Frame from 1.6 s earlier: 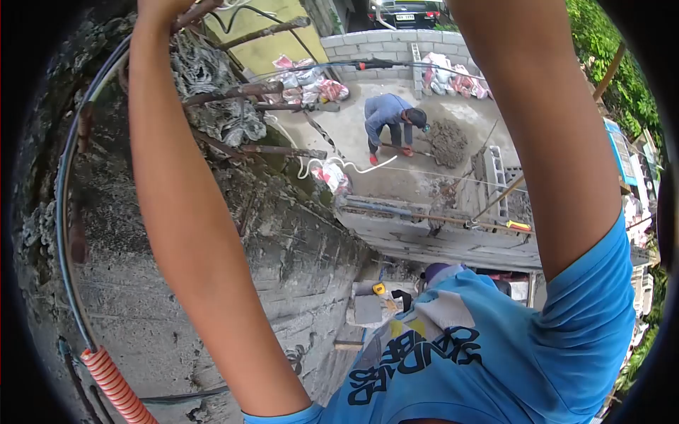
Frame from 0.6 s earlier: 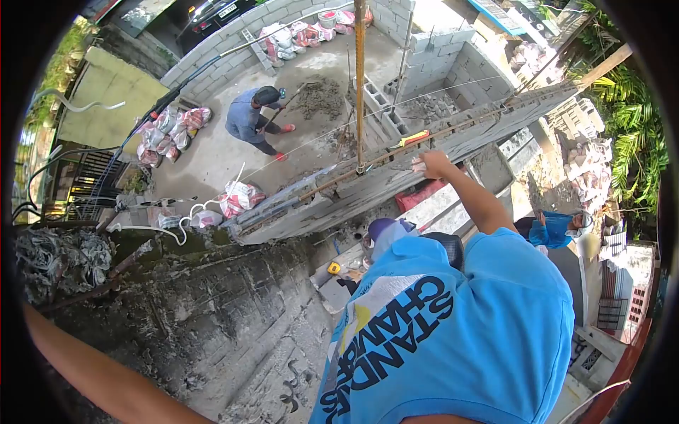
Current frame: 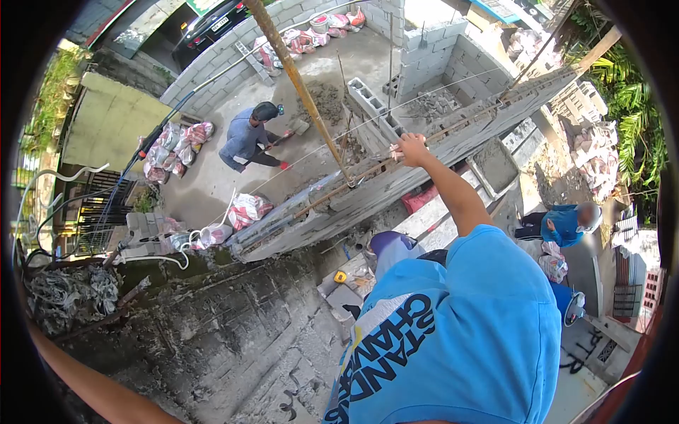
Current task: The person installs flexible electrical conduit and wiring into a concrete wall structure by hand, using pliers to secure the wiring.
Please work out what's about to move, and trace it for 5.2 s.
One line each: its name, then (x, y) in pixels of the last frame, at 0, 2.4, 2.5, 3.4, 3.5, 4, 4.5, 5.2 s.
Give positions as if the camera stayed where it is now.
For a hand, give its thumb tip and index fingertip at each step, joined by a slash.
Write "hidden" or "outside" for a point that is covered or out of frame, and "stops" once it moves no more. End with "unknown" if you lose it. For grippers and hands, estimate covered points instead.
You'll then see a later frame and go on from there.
pliers with pale pink handles: (397, 152) (445, 133) (445, 133) (445, 133) (445, 133) hidden hidden hidden
metal-handled claw hammer: (281, 224) hidden (281, 221) (299, 193) (273, 169) hidden hidden hidden

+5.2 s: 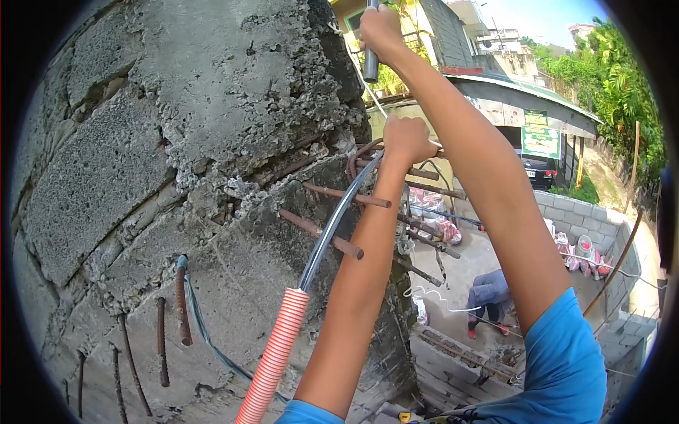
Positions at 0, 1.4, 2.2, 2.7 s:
metal-handled claw hammer: (372, 23) hidden (409, 37) (410, 34)

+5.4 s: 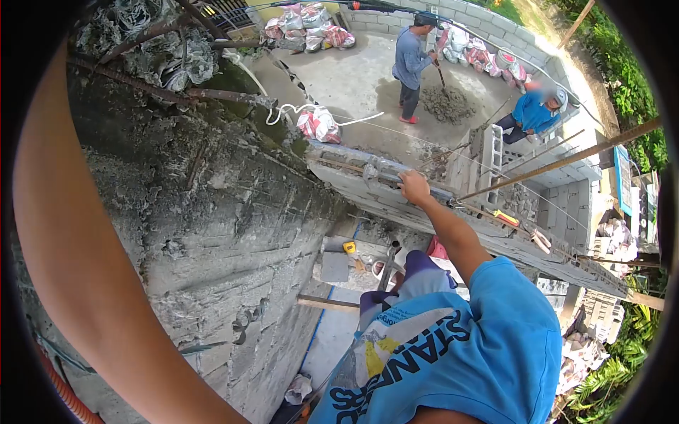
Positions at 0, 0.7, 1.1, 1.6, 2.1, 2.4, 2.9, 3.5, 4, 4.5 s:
metal-handled claw hammer: (403, 183) (416, 199) stops
right hand: (399, 187)/(399, 177) (394, 151)/(397, 144) unknown

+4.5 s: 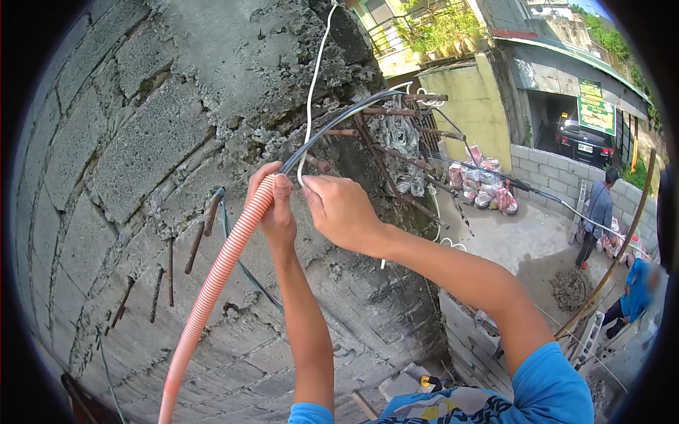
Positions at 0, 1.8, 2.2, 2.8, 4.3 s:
white electrical wire: (309, 122) hidden (395, 75) (421, 78) (423, 66)
orange corrugated conduit: (212, 286) (197, 293) (172, 389) (156, 265) (153, 256)
black cable bundle: (339, 119) (297, 119) (374, 86) (351, 71) (367, 58)

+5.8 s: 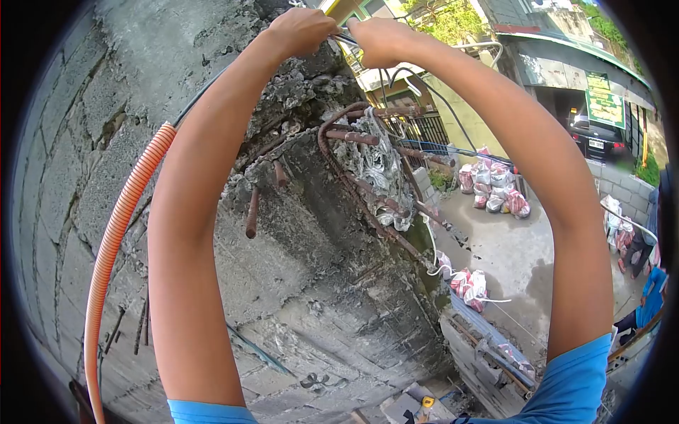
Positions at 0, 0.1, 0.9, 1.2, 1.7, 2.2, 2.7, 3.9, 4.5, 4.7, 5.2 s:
white electrical wire: (435, 48) (446, 48) (436, 31) (433, 34) (459, 18) outside (299, 8) hidden (360, 77) (359, 74) (365, 88)
orange corrugated conduit: (108, 254) (108, 257) (132, 193) (116, 192) (90, 189) (69, 193) (77, 205) hidden (83, 195) (88, 197) (89, 197)
black cable bundle: (339, 38) (336, 34) (274, 42) (274, 26) (285, 7) outside (305, 7) hidden (324, 5) (328, 4) (322, 8)
left hand: (312, 35)/(334, 29) (313, 34)/(330, 24) (275, 43)/(268, 43) (281, 22)/(277, 17) (249, 11)/outside outside (265, 10)/outside unknown
right hand: (377, 52)/(364, 36) (361, 47)/(352, 22) (333, 47)/(331, 41) (311, 37)/(315, 20) (310, 24)/(313, 16) outside (319, 9)/(316, 6) unknown

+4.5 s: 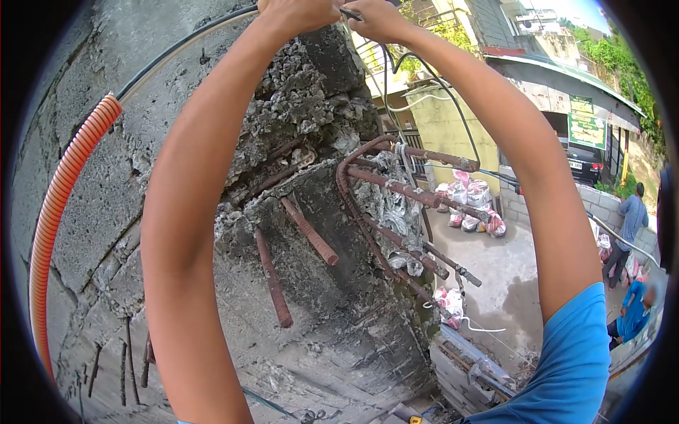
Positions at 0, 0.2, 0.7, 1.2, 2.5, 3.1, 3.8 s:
white electrical wire: (387, 104) (383, 100) (400, 121) (398, 130) (428, 116) (436, 116) (443, 108)
orange corrugated conduit: (48, 217) (54, 221) (55, 220) (64, 235) (75, 223) (71, 221) (69, 239)
black cable bundle: (345, 13) (350, 13) (341, 18) (347, 23) (360, 23) (360, 21) (364, 26)
left hand: (331, 5)/(322, 2) (348, 13)/(334, 6) (336, 18)/(324, 12) (336, 20)/(335, 15) (341, 12)/(352, 6) (351, 9)/(354, 2) (358, 14)/(359, 8)
right hand: (350, 23)/(343, 9) (354, 25)/(353, 16) (357, 40)/(357, 32) (335, 48)/(349, 32) (417, 90)/(416, 101) (386, 122)/(392, 112) (414, 110)/(417, 111)

